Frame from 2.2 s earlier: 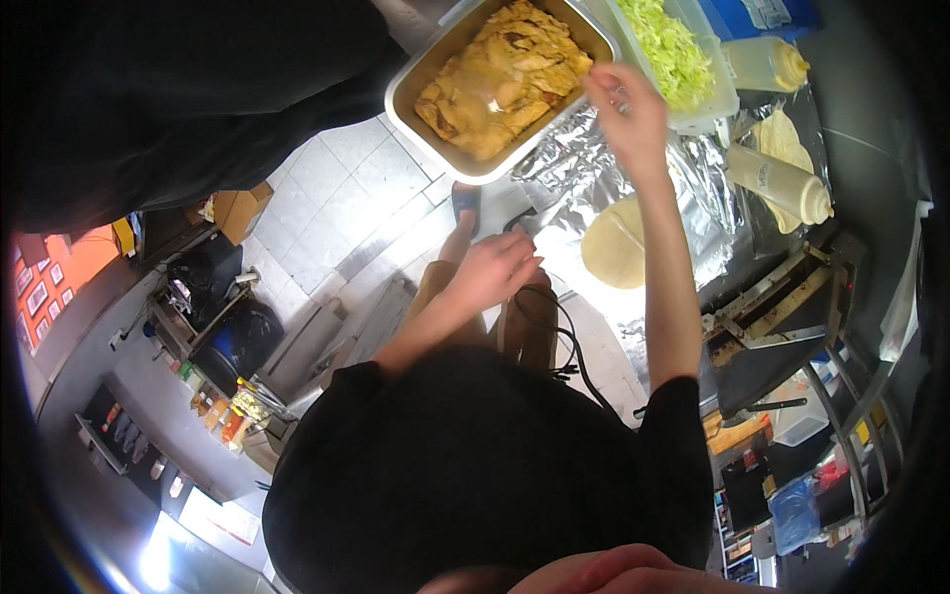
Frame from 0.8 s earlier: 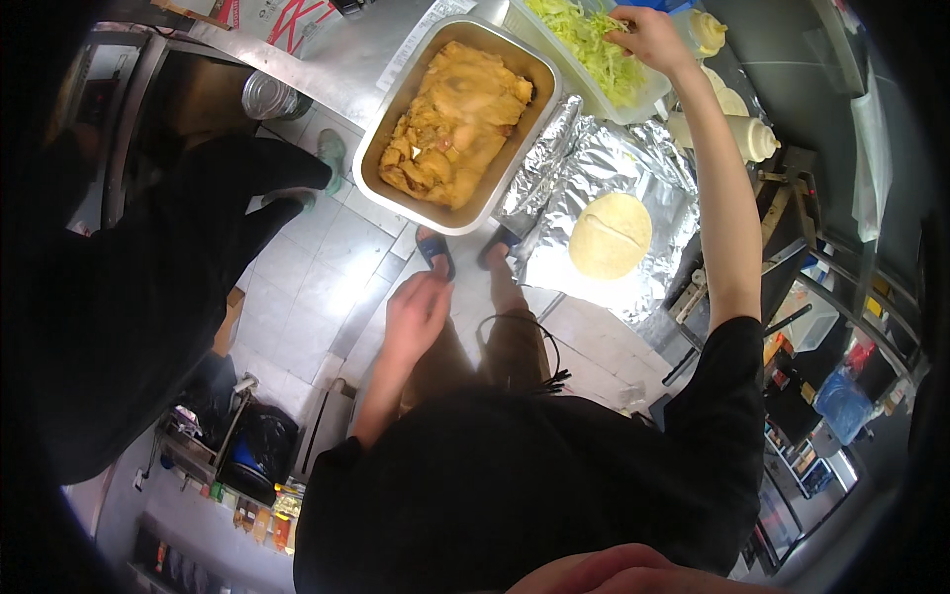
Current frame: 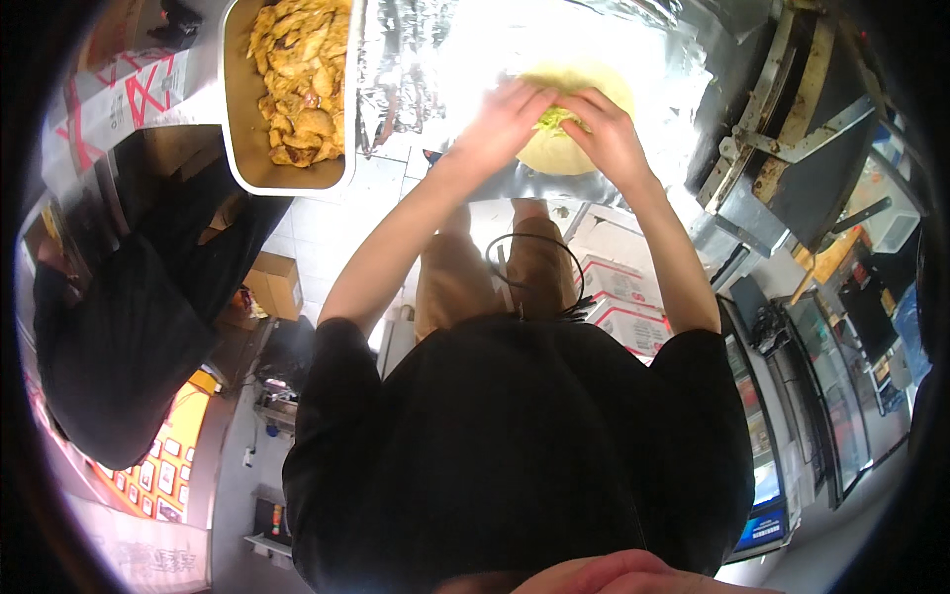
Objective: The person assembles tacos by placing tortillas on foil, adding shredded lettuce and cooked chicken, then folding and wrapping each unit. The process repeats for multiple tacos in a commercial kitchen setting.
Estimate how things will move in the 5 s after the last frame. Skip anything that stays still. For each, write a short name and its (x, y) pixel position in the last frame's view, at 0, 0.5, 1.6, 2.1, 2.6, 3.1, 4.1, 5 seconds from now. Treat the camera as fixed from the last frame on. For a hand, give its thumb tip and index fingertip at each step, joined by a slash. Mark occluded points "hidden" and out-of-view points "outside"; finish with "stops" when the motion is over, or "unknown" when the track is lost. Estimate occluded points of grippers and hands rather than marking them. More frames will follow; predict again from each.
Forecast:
handful of shredded lettuce: (555, 119) (569, 115) (581, 115) (566, 114) stops
long cooked chicken strip: hidden hidden hidden hidden (391, 87) (383, 109) (341, 70) (608, 136)
left hand: (535, 126)/(554, 93) (524, 124)/(540, 103) (544, 132)/(558, 104) (413, 229)/(403, 232) (370, 245)/(365, 247) (351, 249)/(346, 252) (387, 220)/(379, 220) (316, 120)/(301, 113)
right hand: (568, 125)/(559, 102) (600, 143)/(598, 113) (617, 139)/(614, 125) (412, 67)/(406, 52) (391, 75)/(386, 53) (385, 107)/(369, 86) (346, 58)/(348, 59) (604, 142)/(602, 130)

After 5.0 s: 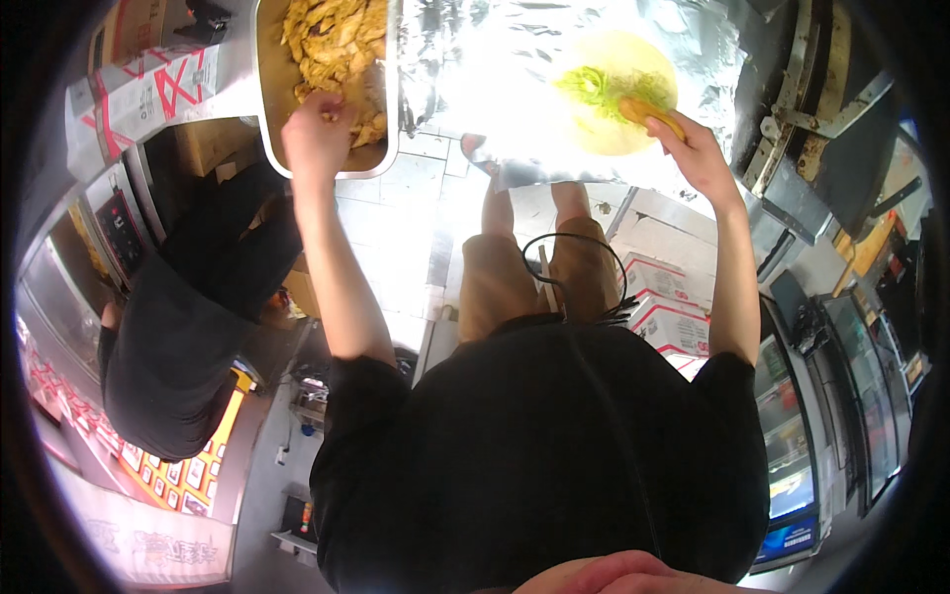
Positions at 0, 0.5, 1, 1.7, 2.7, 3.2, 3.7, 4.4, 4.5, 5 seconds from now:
round flour tortilla: (617, 94) (617, 94) (609, 103) (616, 84) (617, 63) (616, 59) (564, 124) (554, 141) (572, 142) hidden
handful of shredded lettuce: (606, 91) (606, 91) (606, 91) (594, 64) hidden hidden hidden hidden hidden hidden
long cooked chicken strip: (652, 117) (638, 97) (636, 99) hidden hidden hidden hidden hidden hidden hidden
small cooked chicken piece: (331, 114) (598, 99) (587, 83) hidden hidden hidden hidden hidden hidden hidden
aluminum foil sheet: (612, 89) (612, 89) (612, 89) (612, 89) (612, 89) (612, 89) (612, 89) (582, 131) (583, 118) (588, 117)
left hand: (355, 105)/(339, 100) (591, 102)/(585, 90) (562, 108)/(562, 91) (580, 100)/(591, 84) (582, 67)/(588, 57) (578, 70)/(589, 52) (539, 105)/(556, 90) (551, 112)/(551, 85) (547, 114)/(555, 91) (562, 107)/(572, 98)
right hand: (649, 122)/(645, 111) (649, 111)/(675, 102) (626, 163)/(622, 147) (646, 91)/(652, 88) (652, 77)/(650, 64) (651, 84)/(648, 55) (581, 150)/(587, 126) (604, 110)/(599, 111) (613, 88)/(611, 88) (587, 128)/(585, 103)

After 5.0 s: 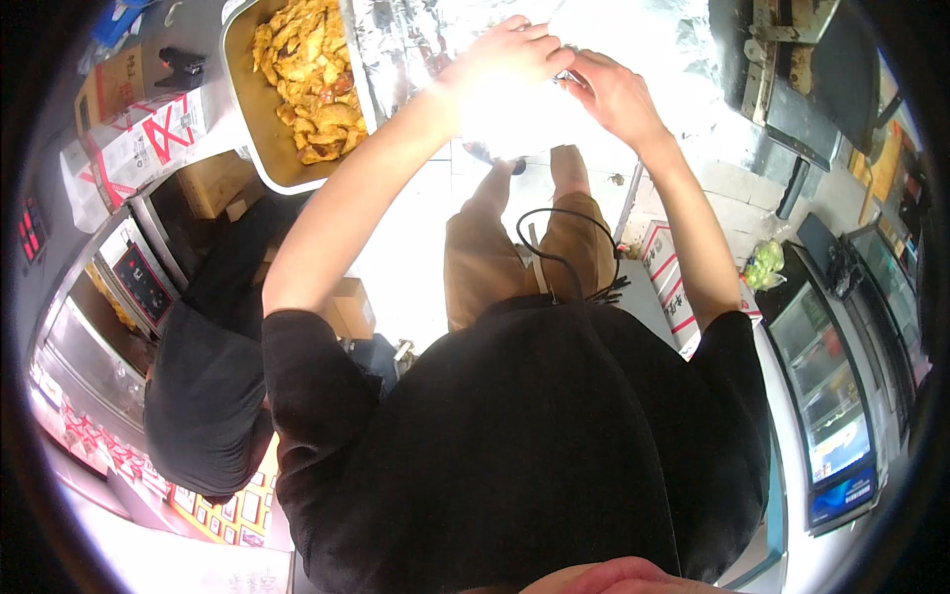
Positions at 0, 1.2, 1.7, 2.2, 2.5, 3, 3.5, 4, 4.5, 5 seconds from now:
aluminum foil sheet: (567, 77) (586, 37) (575, 27) (570, 22) (569, 15) (576, 26) (577, 30) (614, 47) (588, 31) (605, 29)
left hand: (539, 72)/(546, 62) (561, 29)/(578, 15) (441, 14)/(457, 16) outside/(451, 7) outside (511, 17)/outside outside (536, 42)/(544, 15) (533, 35)/(543, 18) (549, 17)/outside
right hand: (570, 89)/(561, 65) (595, 61)/(595, 31) (604, 56)/(595, 28) (602, 57)/(595, 28) (603, 54)/(596, 29) (602, 55)/(595, 29) (601, 56)/(593, 31) (623, 90)/(634, 72) (609, 69)/(633, 58) (647, 66)/(636, 36)

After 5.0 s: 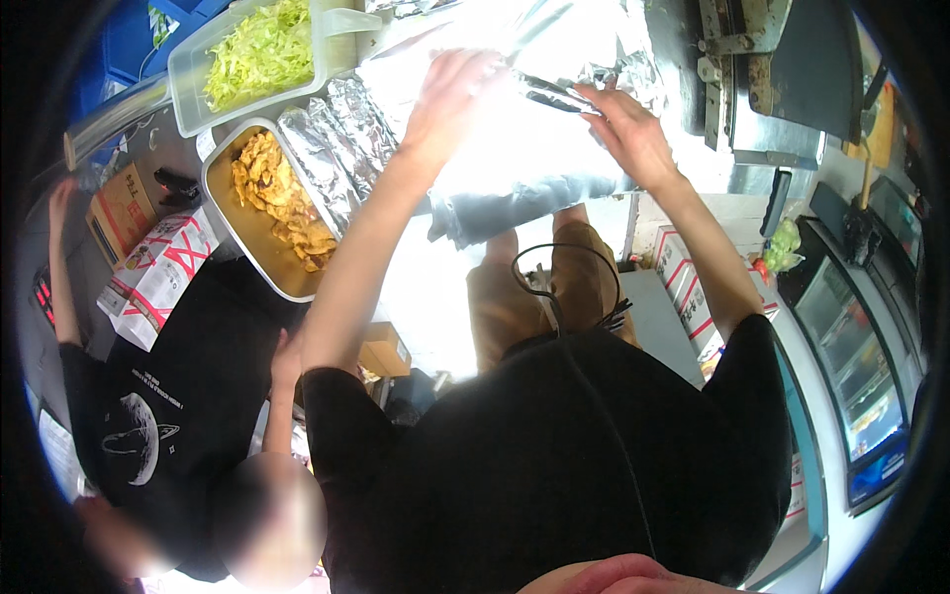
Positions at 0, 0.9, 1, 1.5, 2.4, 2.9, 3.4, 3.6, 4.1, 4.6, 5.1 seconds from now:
aluminum foil sheet: (543, 92) (568, 97) (555, 124) (620, 8) outside outside stops
left hand: (486, 94)/(496, 71) (571, 80)/(575, 80) (553, 104)/(553, 93) (636, 49)/(599, 9) (629, 23)/outside (564, 142)/(557, 113) (553, 130)/(543, 102) (558, 129)/(548, 102) (567, 125)/(558, 96) (583, 131)/(578, 100) (614, 111)/(611, 77)
right hand: (594, 120)/(575, 93) (602, 112)/(605, 78) (588, 142)/(605, 108) (616, 140)/(609, 131) outside outside outside outside outside outside unknown

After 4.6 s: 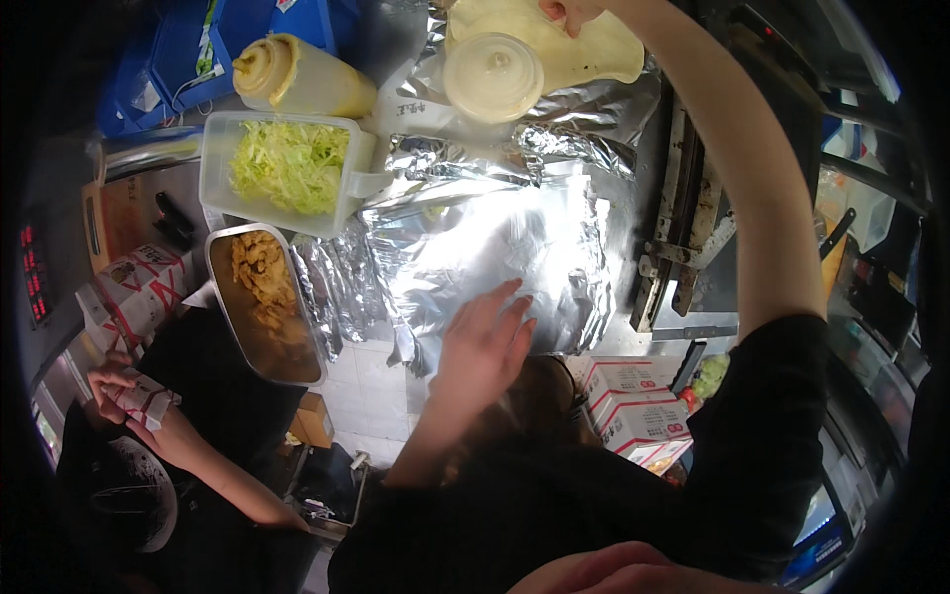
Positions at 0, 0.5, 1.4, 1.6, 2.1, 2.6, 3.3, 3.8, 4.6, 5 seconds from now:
round flour tortilla: (564, 42) (660, 51) (645, 152) (554, 330) (504, 369) (493, 291) stops
white sauce squeeze bottle: (491, 85) (491, 85) (491, 85) (491, 85) (491, 85) (491, 85) (491, 85) (491, 85) (695, 281) (532, 307)
left hand: (525, 326)/(528, 303) (550, 321)/(555, 298) (569, 140)/(618, 125) (480, 249)/(580, 238) (478, 396)/(487, 366) (463, 292)/(457, 281) (478, 318)/(462, 303) (529, 307)/(517, 269) (477, 348)/(447, 307) (436, 391)/(414, 370)
right hand: (577, 41)/(554, 25) (667, 28)/(657, 13) (668, 238)/(666, 228) (556, 391)/(581, 344) (536, 328)/(539, 321) (542, 265)/(550, 262) (519, 300)/(513, 284) (545, 101)/(478, 105) (742, 371)/(772, 219) (519, 311)/(539, 265)

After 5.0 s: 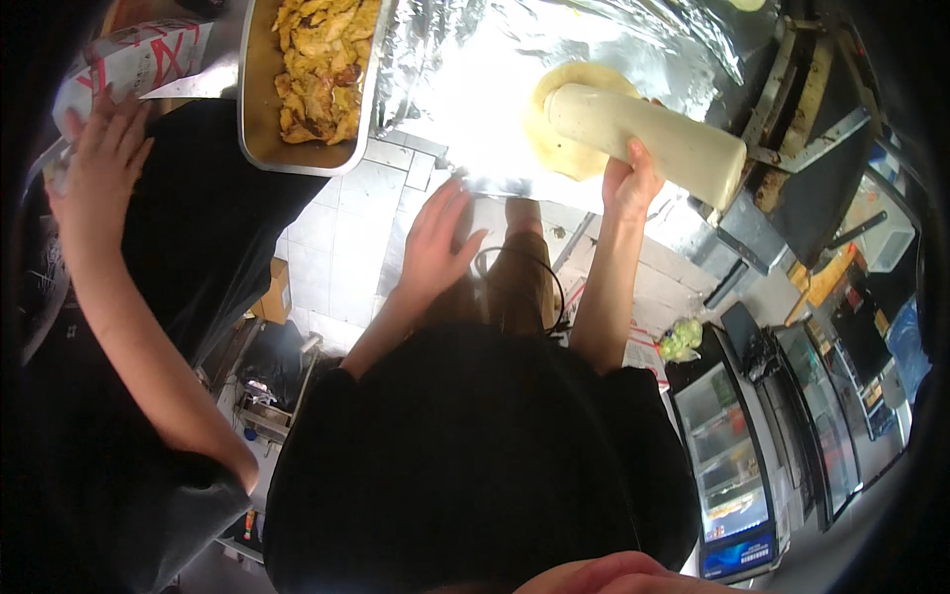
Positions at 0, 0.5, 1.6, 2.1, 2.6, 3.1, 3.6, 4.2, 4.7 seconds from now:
white sauce squeeze bottle: (647, 140) (706, 193) outside stops
handful of shredded lettuce: hidden hidden hidden outside outside (580, 121) (600, 122) (582, 111) (539, 121)
left hand: (480, 227)/(466, 189) (449, 228)/(442, 207) (449, 219)/(445, 210) (416, 228)/(411, 219) (444, 172)/(437, 149) (559, 130)/(582, 97) (566, 131)/(589, 118) (564, 153)/(566, 134) (442, 218)/(432, 216)
right hand: (633, 138)/(658, 106) (703, 189)/(716, 174) outside outside outside (579, 132)/(582, 104) (603, 150)/(607, 123) (606, 162)/(611, 137) (549, 84)/(555, 63)

